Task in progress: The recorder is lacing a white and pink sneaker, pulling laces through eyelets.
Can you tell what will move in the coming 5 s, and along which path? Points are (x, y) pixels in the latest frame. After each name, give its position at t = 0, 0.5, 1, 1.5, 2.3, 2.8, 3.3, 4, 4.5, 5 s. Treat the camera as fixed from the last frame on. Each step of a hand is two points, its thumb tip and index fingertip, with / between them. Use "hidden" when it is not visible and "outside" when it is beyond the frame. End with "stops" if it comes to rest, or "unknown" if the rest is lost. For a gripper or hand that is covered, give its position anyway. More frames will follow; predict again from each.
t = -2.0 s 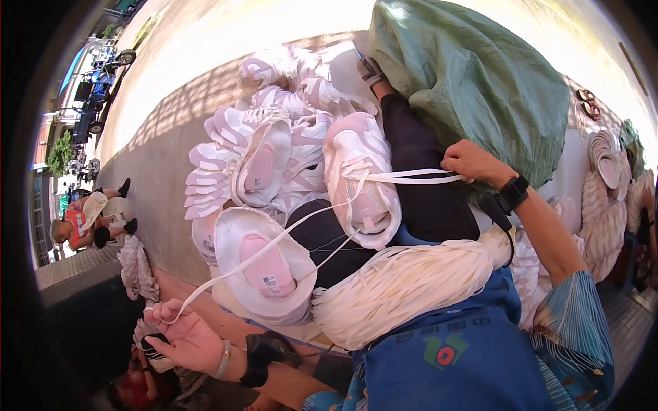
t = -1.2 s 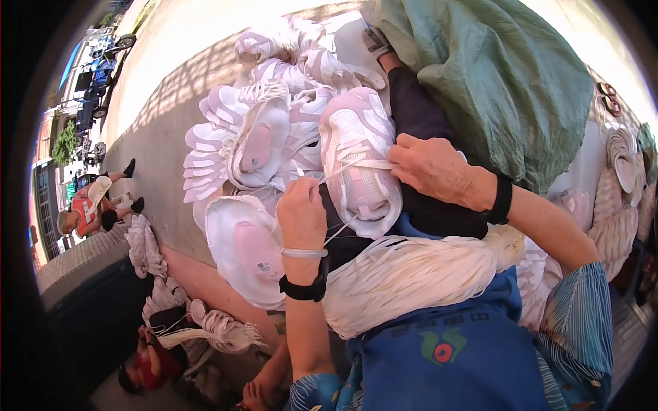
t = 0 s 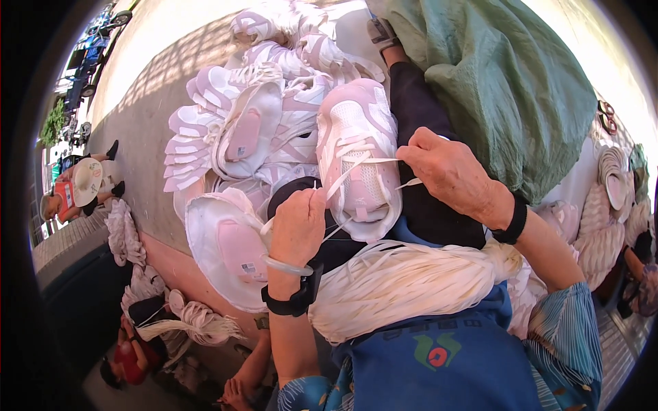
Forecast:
left hand: (323, 189)/(320, 201) (306, 191)/(306, 180) (270, 199)/(261, 169) (314, 191)/(314, 179) (317, 178)/(316, 174) (323, 174)/(324, 173) (331, 167)/(328, 166) (350, 171)/(334, 162) (347, 181)/(342, 159) (348, 180)/(335, 157)
right hand: (413, 165)/(408, 159) (432, 156)/(428, 151) (425, 188)/(426, 184) (407, 172)/(408, 167) (399, 159)/(402, 156) (397, 154)/(403, 148) (387, 183)/(400, 164) (398, 180)/(396, 161) (385, 169)/(388, 163) (365, 192)/(366, 185)

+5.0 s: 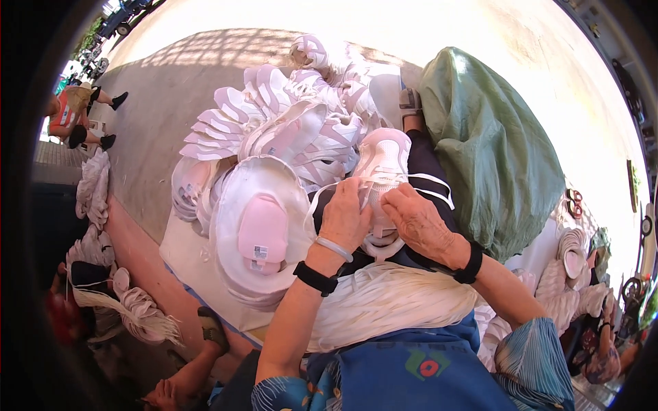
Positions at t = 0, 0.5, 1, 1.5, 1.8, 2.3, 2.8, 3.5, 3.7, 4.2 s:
flat white shoelace: (382, 179) (380, 172) (386, 183) (400, 189) (391, 191) (399, 182) (410, 182) (396, 184) (393, 182) (386, 181)
left hand: (366, 204)/(362, 182) (366, 202)/(365, 185) (372, 215)/(369, 201) (396, 205)/(411, 220) (395, 208)/(403, 219) (402, 256)/(399, 266) (410, 354)/(412, 355) (437, 331)/(435, 327) (388, 259)/(398, 262) (371, 229)/(382, 231)
right hand: (386, 212)/(388, 207) (373, 192)/(378, 192) (414, 242)/(419, 242) (424, 373)/(425, 362) (412, 255)/(425, 239) (410, 227)/(413, 222) (404, 214)/(406, 211) (409, 212)/(404, 227) (420, 224)/(415, 237) (405, 186)/(409, 185)

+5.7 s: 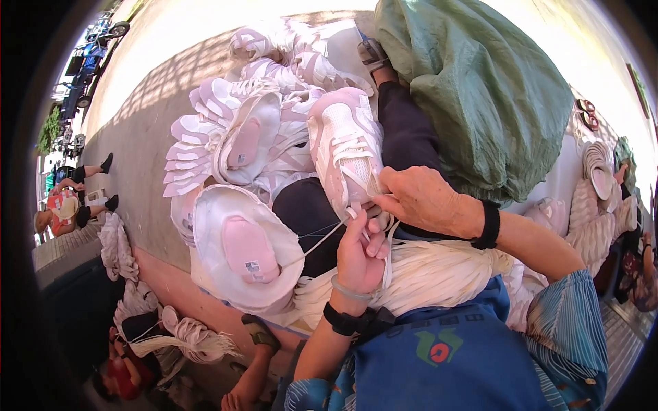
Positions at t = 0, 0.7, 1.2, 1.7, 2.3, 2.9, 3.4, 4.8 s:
left hand: (361, 212)/(372, 206) (345, 214)/(358, 217) (347, 207)/(360, 211) (367, 197)/(373, 184) (354, 190)/(366, 174) (330, 228)/(374, 232) (297, 265)/(334, 280) (244, 239)/(249, 222)
right hand: (381, 205)/(395, 192) (389, 213)/(394, 212) (415, 219)/(427, 215) (391, 192)/(386, 180) (390, 188)/(386, 174) (367, 314)/(373, 301) (370, 210)/(349, 194) (385, 208)/(390, 215)

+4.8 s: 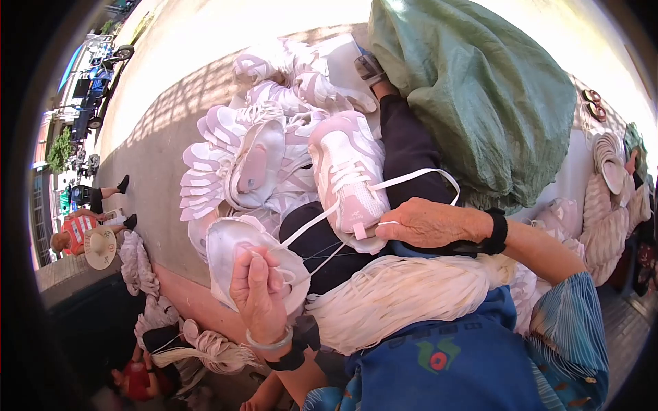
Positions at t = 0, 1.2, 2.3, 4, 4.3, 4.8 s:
left hand: (252, 263)/(256, 248) (341, 212)/(338, 205) (339, 212)/(339, 207) (357, 241)/(371, 236) (359, 212)/(373, 206) (365, 231)/(387, 242)
right hand: (383, 228)/(390, 234) (370, 216)/(396, 242) (373, 220)/(403, 244) (375, 192)/(374, 189) (375, 199)/(366, 188) (406, 171)/(403, 171)

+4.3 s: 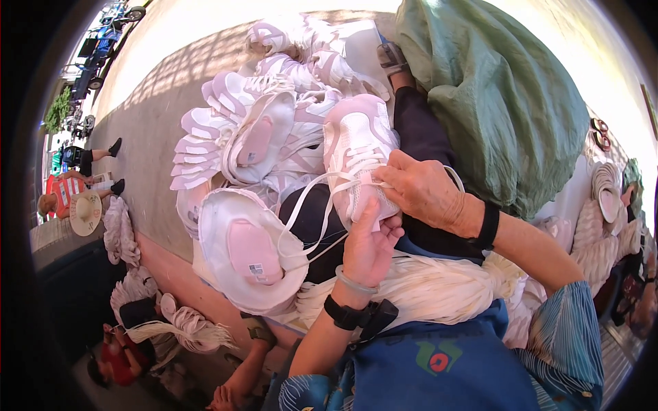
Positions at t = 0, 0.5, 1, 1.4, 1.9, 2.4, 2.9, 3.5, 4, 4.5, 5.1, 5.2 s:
left hand: (370, 202)/(384, 197) (375, 222)/(397, 236) (426, 201)/(447, 208) (526, 280)/(518, 290) (452, 255)/(458, 257) (367, 209)/(377, 197) (371, 211)/(378, 194) (372, 204)/(380, 189) (373, 205)/(380, 188) unknown
right hand: (389, 190)/(382, 178) (430, 166)/(427, 165) (465, 207)/(462, 211) (418, 211)/(419, 218) (456, 206)/(458, 211) (454, 195)/(451, 190) (388, 178)/(388, 176) (391, 179)/(388, 175) (387, 182)/(386, 179) (390, 177)/(385, 176) (391, 190)/(378, 173) (388, 192)/(376, 176)

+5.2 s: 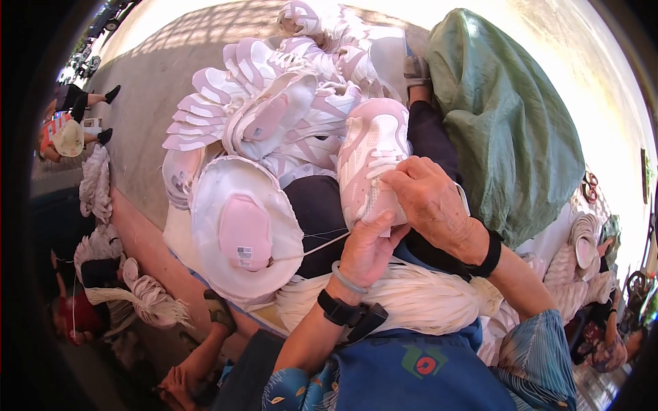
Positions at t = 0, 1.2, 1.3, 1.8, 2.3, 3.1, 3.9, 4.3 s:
white and pink sneaker upper: (374, 166) (368, 168) (366, 167) (373, 171) (392, 171) (382, 171) (375, 174) (376, 172)
flat white shoelace: (382, 162) (378, 154) (376, 152) (384, 175) (402, 172) (397, 171) (382, 179) (383, 181)
left hand: (387, 212)/(391, 192) (392, 215)/(399, 205) (391, 213)/(402, 205) (376, 237)/(376, 238) (212, 283)/(235, 306) (170, 272)/(191, 268) (173, 280)/(183, 270) (208, 255)/(218, 244)
right hand: (400, 199)/(393, 182) (388, 186)/(388, 178) (387, 180)/(388, 173) (327, 315)/(329, 306) (429, 219)/(426, 209) (416, 191)/(419, 190) (396, 181)/(405, 182) (404, 179)/(405, 178)

